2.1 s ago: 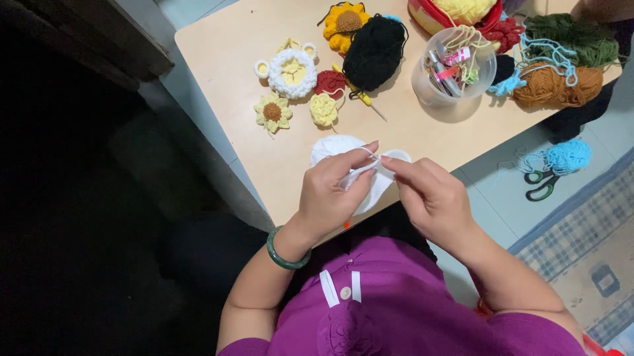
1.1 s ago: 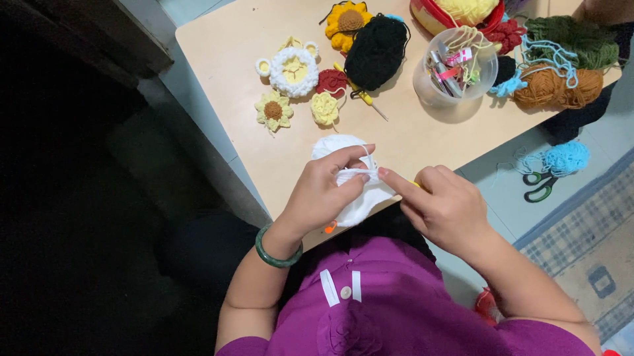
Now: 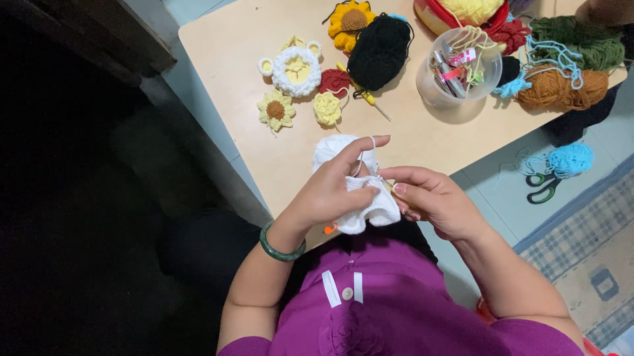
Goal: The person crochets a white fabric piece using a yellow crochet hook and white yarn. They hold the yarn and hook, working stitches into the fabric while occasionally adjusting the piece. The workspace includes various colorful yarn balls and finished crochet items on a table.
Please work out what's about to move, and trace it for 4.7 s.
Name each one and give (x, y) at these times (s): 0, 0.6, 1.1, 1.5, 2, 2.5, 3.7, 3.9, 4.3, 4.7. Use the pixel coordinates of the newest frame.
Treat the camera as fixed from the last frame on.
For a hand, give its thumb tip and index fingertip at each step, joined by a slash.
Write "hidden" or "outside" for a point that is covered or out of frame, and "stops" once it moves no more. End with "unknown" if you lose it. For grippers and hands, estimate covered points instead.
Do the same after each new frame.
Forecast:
white crocheted fabric piece: (372, 205) (380, 203) (392, 199) (381, 182) (394, 184) (383, 181) (382, 201) (377, 208) (379, 211) (373, 213)
yellow crochet hook: (393, 189) (395, 183) (407, 207) (408, 180) (408, 177) (414, 182) (400, 184) (397, 182) (403, 188) (398, 187)
left hand: (372, 194)/(384, 144) (380, 179)/(376, 122) (391, 191)/(400, 168) (362, 185)/(339, 169) (371, 184)/(383, 183) (392, 203)/(384, 137) (387, 185)/(383, 129) (380, 188)/(381, 131) (385, 191)/(388, 132) (385, 192)/(368, 115)
right hand: (398, 190)/(381, 173) (397, 183)/(391, 167) (402, 183)/(393, 164) (410, 184)/(395, 165) (410, 178)/(395, 154) (417, 185)/(403, 165) (400, 180)/(398, 164) (400, 186)/(396, 169) (403, 189)/(399, 178) (400, 191)/(395, 181)

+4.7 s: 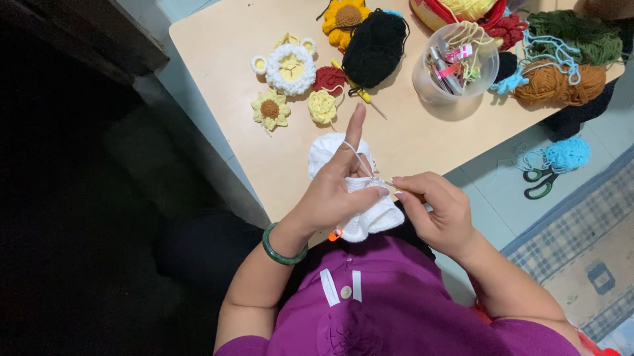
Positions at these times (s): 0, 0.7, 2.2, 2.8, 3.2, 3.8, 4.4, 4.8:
white crocheted fabric piece: (369, 213) (364, 212) (370, 216) (368, 213) (373, 199) (370, 198) (368, 210) (371, 209)
yellow crochet hook: (395, 185) (397, 185) (405, 199) hidden hidden (394, 178) (399, 185) (403, 190)
left hand: (382, 191)/(364, 112) (378, 201)/(362, 112) (374, 201)/(388, 145) (366, 192)/(383, 147) (367, 178)/(375, 151) (371, 184)/(360, 115) (371, 204)/(381, 138) (375, 190)/(389, 140)
right hand: (398, 189)/(392, 179) (405, 189)/(398, 181) (406, 202)/(388, 190) (417, 202)/(388, 191) (409, 194)/(384, 175) (395, 186)/(389, 171) (414, 198)/(388, 183) (407, 190)/(381, 175)

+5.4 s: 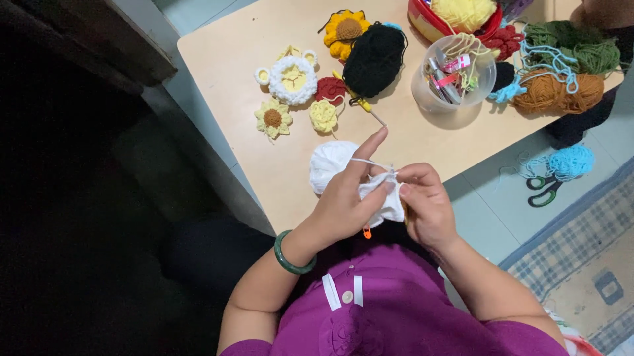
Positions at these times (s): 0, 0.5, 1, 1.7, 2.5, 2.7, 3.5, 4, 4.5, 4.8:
white crocheted fabric piece: (386, 203) (372, 214) (354, 213) (372, 213) (378, 215) (375, 216) (377, 206) (380, 182) (366, 203) (369, 204)
yellow crochet hook: (402, 195) (398, 185) (399, 189) (409, 203) (405, 200) (407, 202) (398, 189) (393, 180) (407, 189) (416, 195)
left hand: (387, 188)/(382, 130) (378, 198)/(381, 132) (367, 196)/(384, 155) (379, 194)/(383, 186) (378, 199)/(388, 151) (373, 196)/(387, 153) (372, 186)/(377, 181) (374, 175)/(377, 157) (374, 191)/(364, 134) (367, 185)/(374, 180)
right hand: (400, 185)/(400, 175) (400, 192)/(400, 186) (408, 193)/(402, 191) (411, 201)/(397, 184) (404, 204)/(390, 188) (409, 204)/(395, 193) (418, 199)/(389, 184) (393, 186)/(381, 165) (402, 190)/(386, 177) (409, 199)/(389, 184)

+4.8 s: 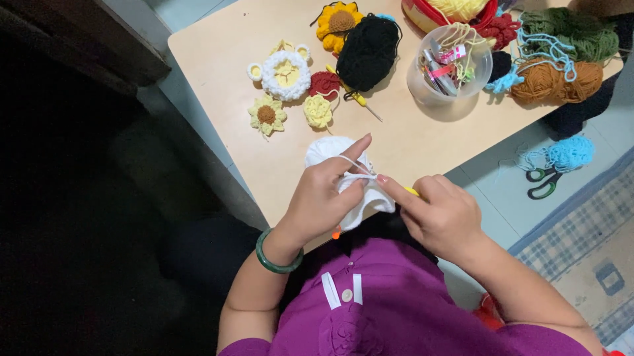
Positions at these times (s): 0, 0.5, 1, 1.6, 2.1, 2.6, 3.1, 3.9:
white crocheted fabric piece: (365, 202) (370, 214) (371, 214) (354, 213) (357, 215) (369, 210) (366, 214) (368, 194)
yellow crochet hook: (412, 191) (396, 193) (395, 185) (395, 187) (407, 199) (402, 195) (398, 189) (393, 181)
left hand: (362, 182)/(368, 177) (372, 198)/(388, 158) (378, 194)/(385, 141) (366, 194)/(382, 154) (370, 194)/(392, 162) (373, 189)/(386, 160) (367, 196)/(375, 190) (376, 181)/(363, 129)
right hand: (405, 196)/(384, 180) (398, 194)/(383, 180) (394, 191)/(396, 176) (402, 189)/(400, 186) (411, 201)/(403, 192) (405, 196)/(389, 183) (421, 196)/(389, 190) (396, 183)/(391, 170)

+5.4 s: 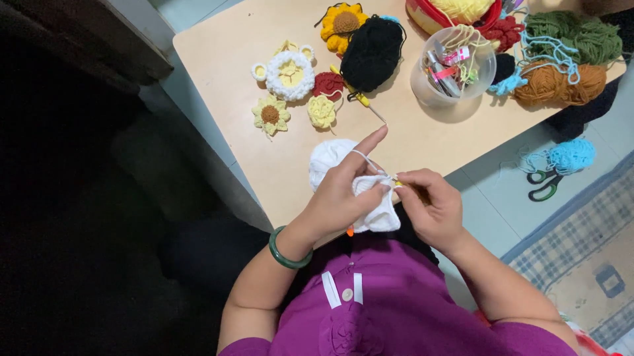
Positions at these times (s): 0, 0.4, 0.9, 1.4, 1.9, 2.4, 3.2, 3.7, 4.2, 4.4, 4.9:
white crocheted fabric piece: (377, 209) (370, 213) (356, 213) (372, 211) (370, 215) (385, 180) (377, 204) (373, 206) (374, 205) (370, 206) (378, 202)
yellow crochet hook: (398, 183) (399, 184) (419, 199) (405, 198) (403, 189) (402, 181) (423, 193) (423, 195) (424, 198) (424, 199) (407, 194)
left hand: (382, 189)/(381, 130) (382, 198)/(388, 138) (368, 199)/(390, 160) (375, 194)/(390, 164) (371, 195)/(384, 179) (381, 173)/(384, 162) (372, 185)/(379, 179) (369, 193)/(373, 183) (373, 193)/(377, 132) (371, 191)/(385, 144) (378, 185)/(393, 142)
right hand: (399, 189)/(399, 178) (403, 192)/(402, 184) (414, 199)/(407, 192) (409, 201)/(393, 189) (426, 198)/(393, 190) (403, 181)/(390, 161) (419, 197)/(393, 183) (418, 198)/(394, 184) (413, 199)/(394, 184) (416, 202)/(395, 188) (407, 196)/(392, 179)

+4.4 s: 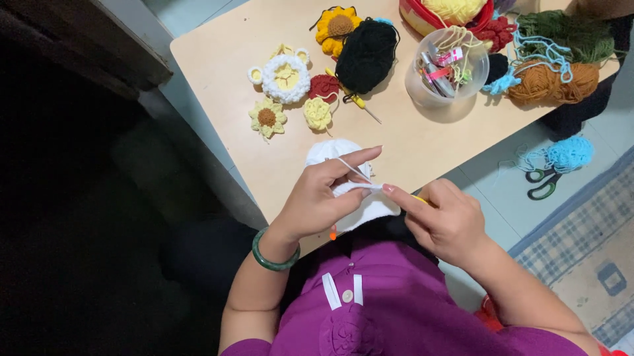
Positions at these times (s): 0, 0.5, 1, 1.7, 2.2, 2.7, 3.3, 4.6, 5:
white crocheted fabric piece: (365, 207) (373, 203) (379, 204) (366, 214) (354, 215) (373, 211) (369, 210) (365, 201) (373, 202)
yellow crochet hook: (419, 200) (402, 195) (396, 183) (395, 185) (415, 200) (402, 198) hidden (414, 189) (401, 193)
left hand: (365, 192)/(378, 145) (372, 186)/(386, 143) (381, 188)/(379, 130) (373, 196)/(376, 135) (369, 201)/(387, 158) (374, 191)/(386, 162) (369, 193)/(381, 159) (365, 188)/(357, 126) (374, 188)/(377, 128)
right hand: (411, 202)/(390, 189) (402, 197)/(386, 180) (397, 188)/(399, 172) (401, 192)/(399, 185) (410, 198)/(403, 193) (405, 198)/(391, 182) (419, 199)/(388, 187) (410, 195)/(389, 182) (402, 195)/(386, 179)

